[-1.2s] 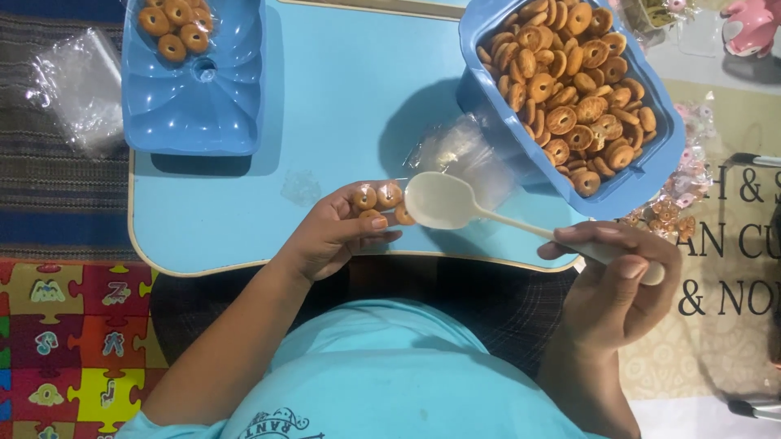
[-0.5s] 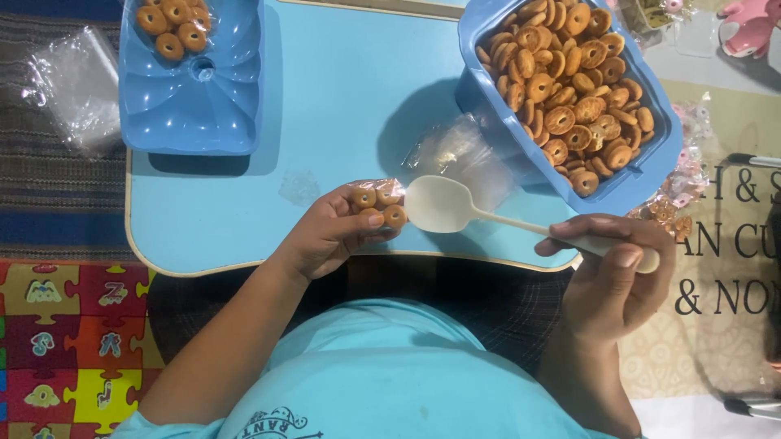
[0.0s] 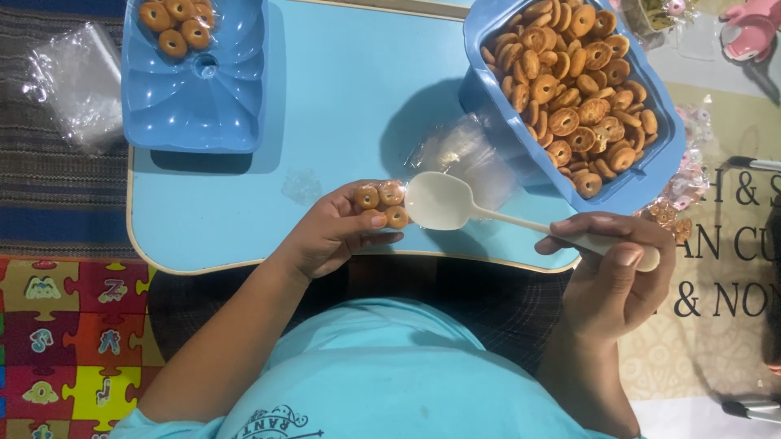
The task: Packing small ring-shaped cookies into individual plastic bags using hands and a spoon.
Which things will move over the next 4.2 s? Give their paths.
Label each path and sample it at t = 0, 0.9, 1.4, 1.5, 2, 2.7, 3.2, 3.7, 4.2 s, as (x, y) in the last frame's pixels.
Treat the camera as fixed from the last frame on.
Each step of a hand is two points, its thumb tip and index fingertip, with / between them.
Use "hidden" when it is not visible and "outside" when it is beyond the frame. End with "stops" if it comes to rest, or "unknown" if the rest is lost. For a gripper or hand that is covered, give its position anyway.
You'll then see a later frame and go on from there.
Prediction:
white plastic spoon: (493, 216) (493, 218) (652, 108) (623, 87) (602, 112) stops
small clear bag of ring cookies: (383, 205) (379, 210) (378, 208) (378, 207) (377, 205) (417, 244) (412, 258) (411, 258) (408, 250)
left hand: (382, 219)/(392, 191) (388, 225)/(399, 191) (384, 223)/(394, 189) (384, 222)/(394, 190) (383, 221)/(392, 190) (400, 267)/(410, 231) (415, 282)/(415, 254) (419, 278)/(420, 248) (411, 259)/(419, 242)
right hand: (634, 249)/(605, 229) (638, 250)/(610, 230) (660, 204)/(646, 194) (636, 199)/(617, 187) (586, 267)/(575, 258) (459, 247)/(458, 238) (446, 262)/(446, 241) (435, 273)/(439, 234) (436, 267)/(447, 233)

